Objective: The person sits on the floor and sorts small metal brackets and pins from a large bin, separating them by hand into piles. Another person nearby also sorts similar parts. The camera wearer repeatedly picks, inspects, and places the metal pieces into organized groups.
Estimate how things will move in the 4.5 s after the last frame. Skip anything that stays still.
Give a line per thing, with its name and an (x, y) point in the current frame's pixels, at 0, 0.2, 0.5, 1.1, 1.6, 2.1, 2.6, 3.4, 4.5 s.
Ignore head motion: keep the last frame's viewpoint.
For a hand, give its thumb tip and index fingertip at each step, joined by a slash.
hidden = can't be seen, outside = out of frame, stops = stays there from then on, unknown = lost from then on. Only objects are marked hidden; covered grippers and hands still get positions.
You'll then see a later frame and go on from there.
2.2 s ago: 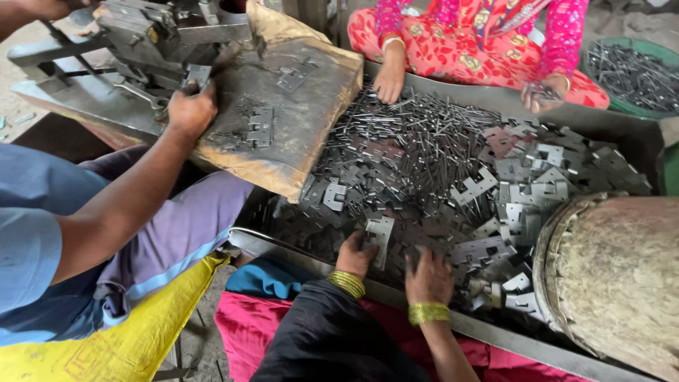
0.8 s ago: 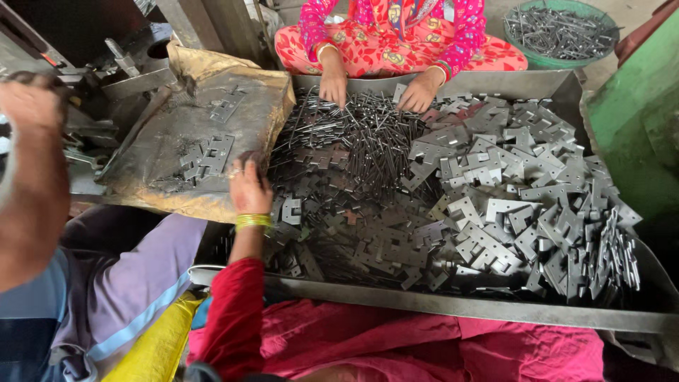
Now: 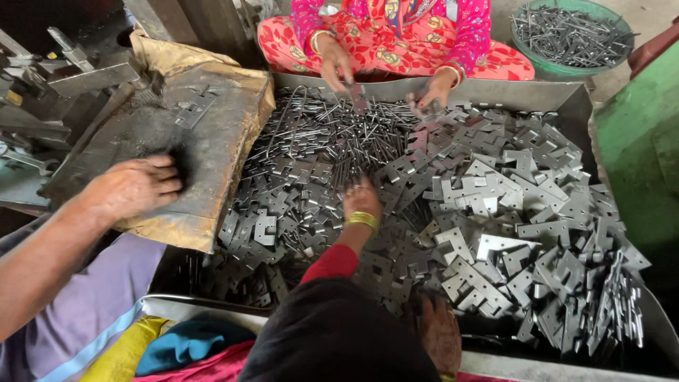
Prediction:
left hand: (369, 186)/(360, 166) (389, 198)/(392, 172) (398, 194)/(398, 191) (358, 173)/(343, 155) (362, 161)/(349, 149) (379, 177)/(342, 146) (382, 171)/(341, 141) (366, 176)/(348, 161) (302, 249)/(293, 221)
right hand: (411, 315)/(423, 293) (411, 318)/(425, 297) (408, 316)/(417, 301) (414, 324)/(415, 307) (430, 330)/(416, 307) (424, 316)/(413, 295) (420, 315)/(409, 295) (411, 309)/(409, 292) (388, 270)/(393, 267)

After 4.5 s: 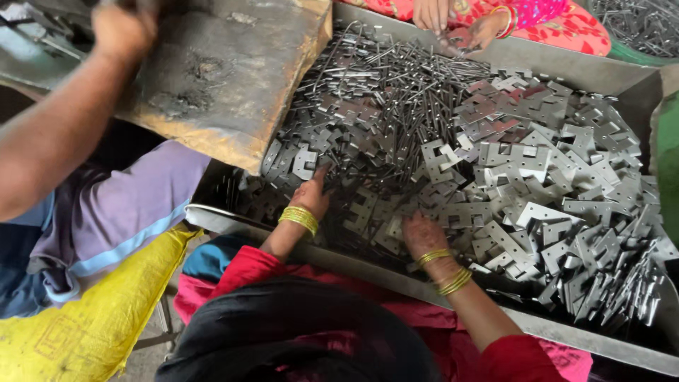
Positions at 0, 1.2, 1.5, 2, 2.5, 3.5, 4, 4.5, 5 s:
steel hinge: hidden hidden (449, 173) (372, 194) (305, 163) (239, 92) stops
steel hinge: hidden hidden hidden hidden hidden hidden (389, 193) (373, 195) (335, 184)
left hand: (332, 192)/(326, 164) (321, 160)/(320, 156) (305, 154)/(303, 149) (359, 176)/(356, 166) (308, 167)/(304, 163) (292, 169)/(302, 153) (311, 183)/(310, 186) (372, 186)/(359, 170) (334, 187)/(326, 173)
right hand: (409, 227)/(414, 226) (405, 174)/(418, 171) (443, 166)/(453, 160) (395, 175)/(378, 185) (373, 201)/(362, 187) (355, 186)/(369, 190) (381, 186)/(389, 196) (376, 189)/(366, 196) (437, 153)/(446, 153)

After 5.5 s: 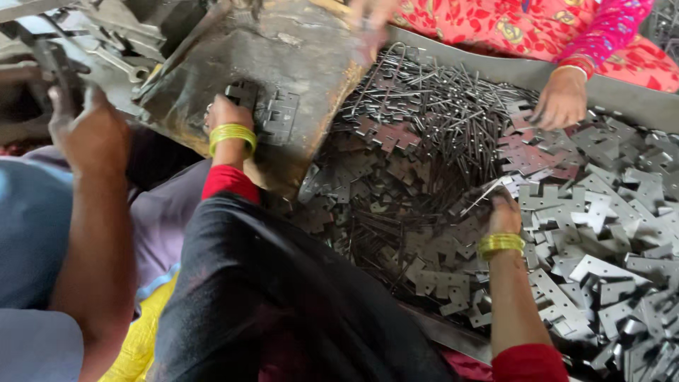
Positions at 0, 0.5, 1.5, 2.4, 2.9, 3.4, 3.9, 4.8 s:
steel hinge: (242, 98) (240, 112) stops
steel hinge: hidden hidden (442, 235) (373, 231) (304, 83) (303, 77) (303, 77) hidden
steel hinge: hidden hidden hidden hidden hidden (485, 213) (478, 210) (466, 205)
left hand: (177, 92)/(150, 77) (316, 186)/(314, 166) (374, 201)/(367, 193) (376, 228)/(376, 218) (298, 89)/(289, 74) (336, 164)/(330, 139) (330, 221)/(325, 210) (362, 193)/(365, 180)
right hand: (491, 191)/(489, 187) (394, 202)/(395, 192) (452, 220)/(451, 220) (466, 211)/(470, 204) (488, 228)/(490, 235) (489, 224)/(480, 213) (395, 208)/(395, 194) (453, 208)/(448, 208)

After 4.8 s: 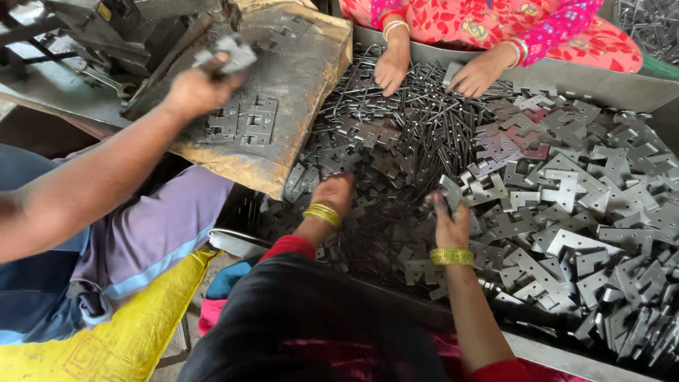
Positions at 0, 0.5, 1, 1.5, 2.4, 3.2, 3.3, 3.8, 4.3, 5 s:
steel hinge: (450, 194) (426, 215) (406, 232) (381, 231) (282, 85) hidden hidden hidden hidden hidden
steel hinge: hidden hidden hidden hidden hidden (446, 220) (444, 238) (421, 215) (425, 232) (399, 215)
left hand: (350, 190)/(352, 177) (329, 193)/(324, 180) (393, 247)/(385, 232) (379, 231)/(374, 216) (366, 184)/(357, 179) (405, 222)/(399, 210) (389, 204)/(383, 201) (371, 185)/(369, 186) (366, 193)/(364, 198) (391, 226)/(389, 221)
right hand: (437, 197)/(433, 198) (414, 209)/(417, 210) (420, 214)/(417, 227) (470, 225)/(487, 213) (432, 218)/(447, 214) (434, 223)/(453, 221) (439, 239)/(448, 234) (424, 215)/(411, 218) (419, 232)/(424, 235) (402, 215)/(393, 218)

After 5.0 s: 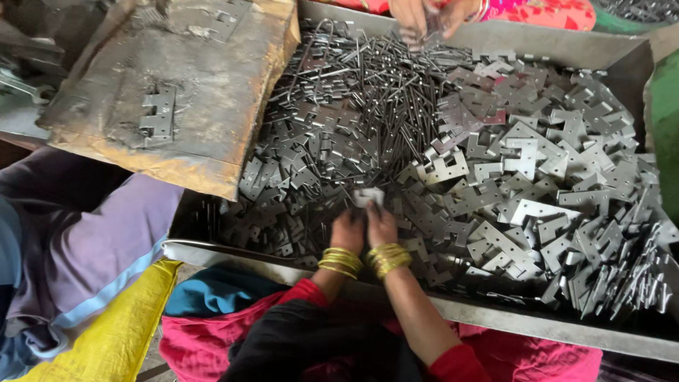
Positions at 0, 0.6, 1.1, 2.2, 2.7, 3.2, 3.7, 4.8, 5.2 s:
steel hinge: (368, 198) (348, 191) (208, 104) stops
steel hinge: hidden hidden hidden hidden (432, 218) (420, 213) (407, 206) (333, 192) (169, 85)
left hand: (362, 209)/(361, 204) (346, 186)/(336, 180) (264, 120)/(253, 98) (325, 227)/(320, 218) (321, 167)/(315, 162) (345, 206)/(346, 206) (333, 189)/(324, 181) (334, 192)/(327, 181) (174, 82)/(164, 78)
right hand: (372, 197)/(365, 201) (425, 207)/(425, 194) (435, 208)/(435, 200) (403, 191)/(415, 191) (441, 206)/(441, 201) (412, 213)/(424, 221) (391, 213)/(396, 213) (423, 207)/(410, 203) (419, 206)/(402, 203)

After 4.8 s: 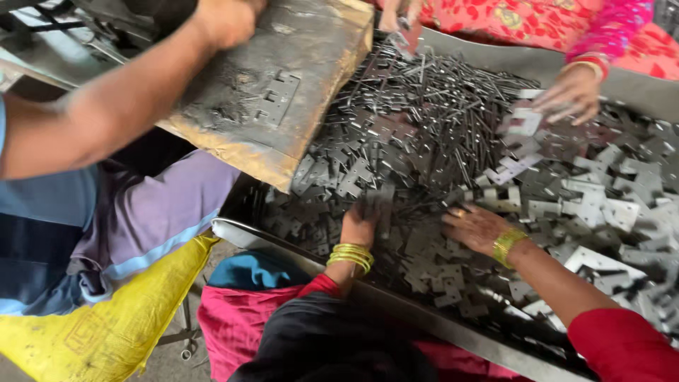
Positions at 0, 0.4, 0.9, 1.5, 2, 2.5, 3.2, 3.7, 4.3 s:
steel hinge: (380, 204) (246, 76) (230, 93) stops
steel hinge: hidden hidden (454, 196) (440, 220) (393, 205) (367, 212) (262, 90) (255, 105) (255, 105)
steel hinge: hidden hidden hidden hidden hidden hidden hidden (444, 220) (437, 249)
left hand: (375, 203)/(369, 191) (247, 73)/(238, 68) (327, 186)/(322, 162) (371, 173)/(369, 168) (389, 217)/(386, 209) (364, 209)/(363, 205) (255, 94)/(243, 85) (321, 162)/(309, 141) (347, 178)/(343, 176)
right hand: (461, 235)/(448, 228) (458, 233)/(440, 227) (439, 190)/(447, 189) (423, 210)/(440, 216) (397, 202)/(396, 201) (471, 193)/(473, 184) (425, 210)/(423, 197) (434, 222)/(436, 216) (449, 230)/(443, 230)

